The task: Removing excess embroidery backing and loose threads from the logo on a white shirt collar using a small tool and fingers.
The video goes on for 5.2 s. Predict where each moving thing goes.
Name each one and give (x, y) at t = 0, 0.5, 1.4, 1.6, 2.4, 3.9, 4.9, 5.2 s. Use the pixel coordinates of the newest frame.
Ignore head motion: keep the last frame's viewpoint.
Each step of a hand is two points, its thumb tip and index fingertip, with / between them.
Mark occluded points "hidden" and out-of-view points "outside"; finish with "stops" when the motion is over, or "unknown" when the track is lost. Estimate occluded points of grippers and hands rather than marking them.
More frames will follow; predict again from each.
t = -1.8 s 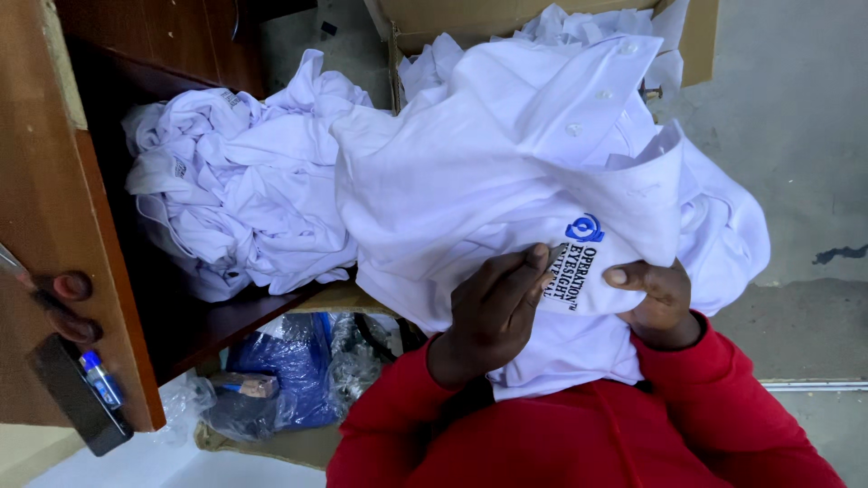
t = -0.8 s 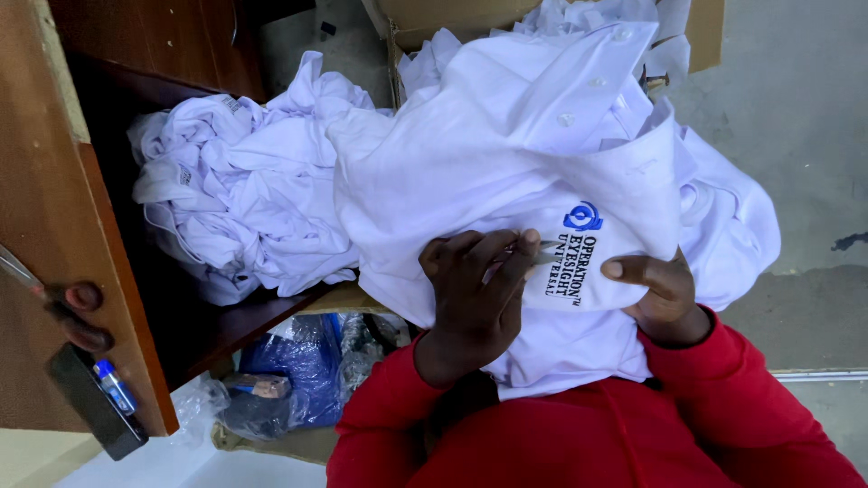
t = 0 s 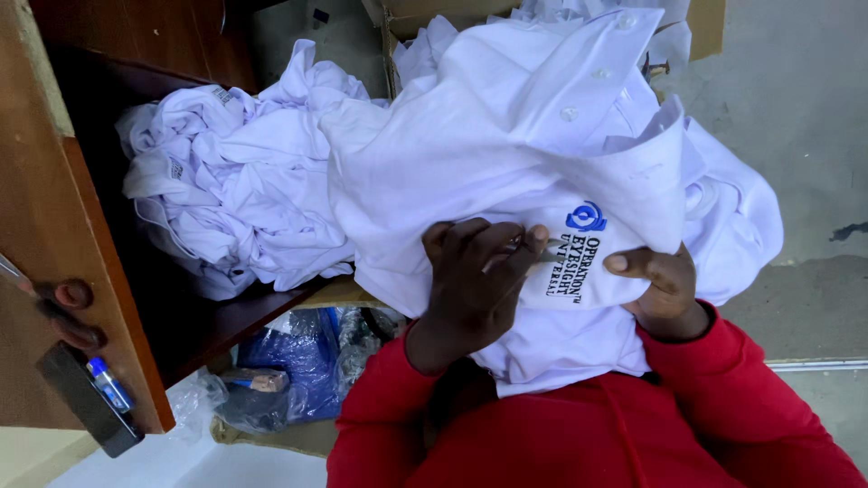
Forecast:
white polo shirt with embroidered logo: (545, 192) (545, 192) (553, 194) (555, 194) (556, 196) (557, 215) (555, 202) (560, 214)
small metal thread snips: (540, 249) (535, 245) (567, 263) (564, 263) (563, 263) (492, 239) (591, 350) (500, 353)
left hand: (522, 260)/(546, 236) (521, 251)/(545, 237) (566, 268)/(572, 231) (561, 269)/(570, 232) (560, 271)/(573, 238) (547, 245)/(521, 233) (574, 325)/(600, 323) (486, 346)/(545, 322)
right hand: (617, 264)/(610, 201) (598, 260)/(590, 198) (620, 237)/(625, 172) (620, 242)/(623, 180) (615, 245)/(613, 179) (579, 304)/(581, 244) (695, 280)/(716, 317) (626, 293)/(626, 276)

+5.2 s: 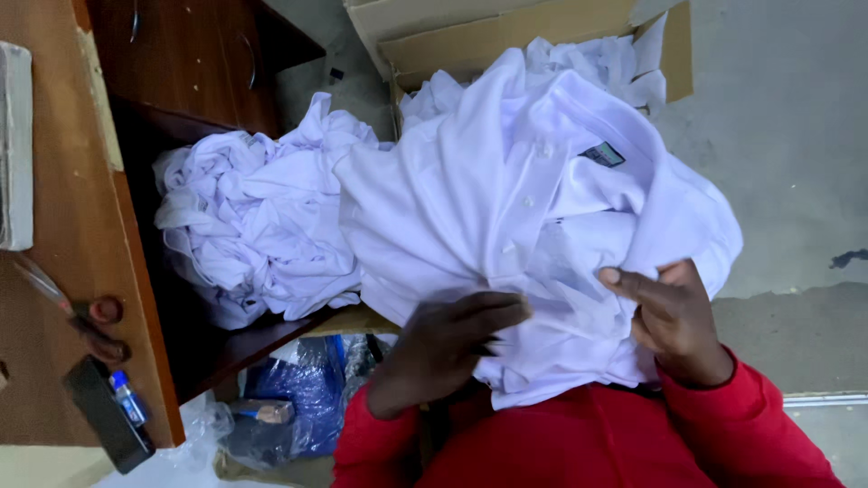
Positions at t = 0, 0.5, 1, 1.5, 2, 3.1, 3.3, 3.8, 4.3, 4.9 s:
small metal thread snips: (488, 344) (565, 308) (517, 298) (470, 289) (539, 301) stops
left hand: (476, 340)/(527, 314) (579, 293)/(555, 285) (542, 317)/(527, 325) (516, 304)/(475, 267) (547, 311)/(538, 284) (540, 307)/(544, 282) (537, 303)/(543, 280) (535, 303)/(539, 281) (537, 295)/(542, 282) (540, 304)/(541, 284)
right hand: (608, 297)/(605, 280) (619, 275)/(626, 236) (603, 289)/(579, 218) (588, 246)/(603, 205) (575, 239)/(583, 201) (561, 256)/(564, 221) (564, 261)/(569, 228) (565, 259)/(568, 229) (562, 261)/(569, 225) (567, 266)/(573, 230)

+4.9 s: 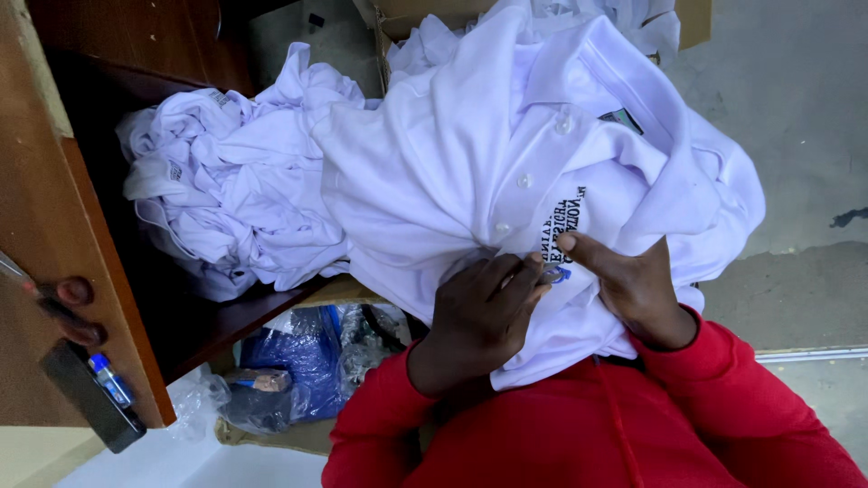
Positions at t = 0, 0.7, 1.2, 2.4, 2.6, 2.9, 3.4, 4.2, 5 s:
small metal thread snips: (542, 275) (544, 271) (544, 278) hidden hidden hidden hidden (549, 269) (566, 266)
left hand: (543, 284)/(545, 261) (545, 280)/(550, 259) (545, 284)/(544, 261) (474, 281)/(480, 286) (496, 310)/(504, 294) (554, 295)/(504, 233) (499, 213)/(504, 191) (566, 280)/(562, 228) (570, 273)/(571, 239)
right hand: (571, 238)/(577, 198) (565, 232)/(572, 191) (565, 238)/(574, 195) (641, 308)/(666, 317) (581, 278)/(576, 275) (626, 230)/(594, 215) (583, 233)/(557, 197) (580, 240)/(574, 172) (597, 220)/(585, 169)

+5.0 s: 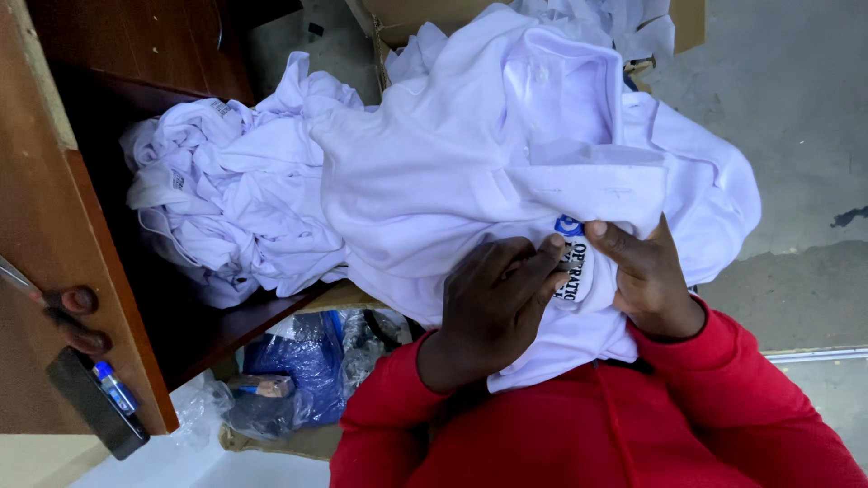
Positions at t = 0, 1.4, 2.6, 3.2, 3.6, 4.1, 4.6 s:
small metal thread snips: (559, 267) (552, 264) (538, 278) (579, 276) (534, 275) (538, 275) (543, 276)
left hand: (563, 274)/(564, 241) (557, 273)/(560, 239) (545, 263)/(557, 248) (559, 251)/(560, 245) (549, 260)/(561, 245) (546, 285)/(531, 206) (543, 289)/(549, 250)
right hand: (590, 221)/(578, 171) (586, 221)/(575, 176) (567, 235)/(562, 200) (566, 235)/(566, 206) (567, 230)/(566, 195) (571, 225)/(563, 176) (567, 241)/(557, 181)

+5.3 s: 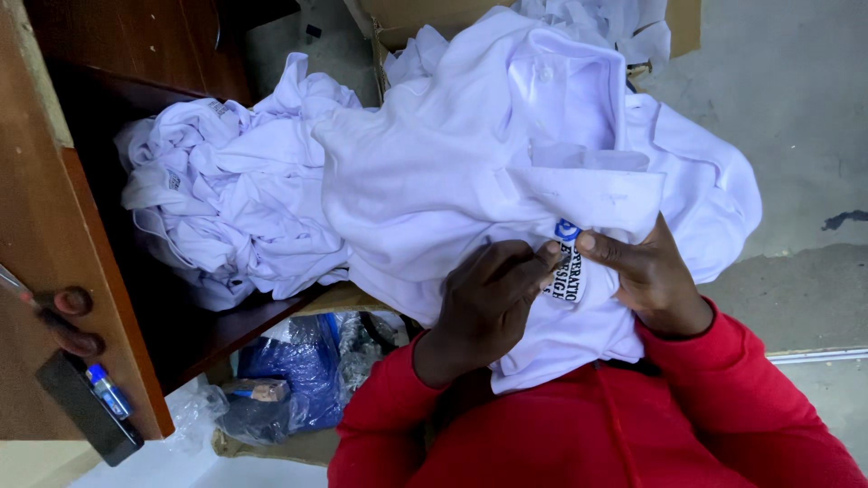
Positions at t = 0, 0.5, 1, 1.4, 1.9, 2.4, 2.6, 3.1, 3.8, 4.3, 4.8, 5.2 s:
small metal thread snips: (549, 270) (546, 269) (542, 270) (534, 276) (533, 274) (530, 274) (531, 270) (535, 266) (530, 287) (532, 288) (531, 285) (534, 280)
left hand: (546, 277)/(562, 247) (538, 268)/(556, 248) (538, 278)/(547, 244) (531, 283)/(541, 251) (534, 282)/(543, 254) (527, 275)/(534, 269) (528, 277)/(537, 258) (524, 268)/(538, 261) (526, 294)/(538, 263) (532, 293)/(540, 268) (526, 292)/(537, 265) (533, 287)/(541, 263)
right hand: (574, 240)/(568, 184) (569, 241)/(563, 188) (573, 236)/(565, 180) (579, 236)/(571, 183) (590, 241)/(581, 195) (596, 242)/(586, 200) (600, 244)/(590, 202) (613, 246)/(602, 207) (611, 230)/(597, 189) (608, 228)/(591, 190) (608, 231)/(592, 191) (612, 237)/(601, 201)

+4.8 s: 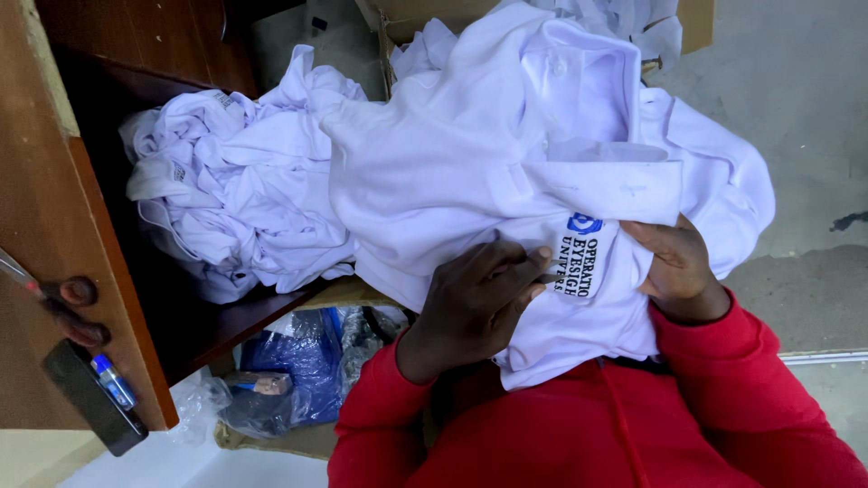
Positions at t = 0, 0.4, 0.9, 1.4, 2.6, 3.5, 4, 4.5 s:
left hand: (540, 285)/(552, 259) (547, 281)/(556, 256) (538, 279)/(543, 259) (538, 278)/(550, 262) (546, 289)/(555, 261) (543, 281)/(557, 266) (540, 284)/(553, 267) (551, 299)/(558, 271)
right hand: (621, 226)/(605, 185) (624, 232)/(614, 195) (612, 269)/(626, 225) (615, 271)/(624, 226) (616, 253)/(618, 211) (612, 252)/(614, 203) (607, 250)/(609, 198) (609, 251)/(612, 194)

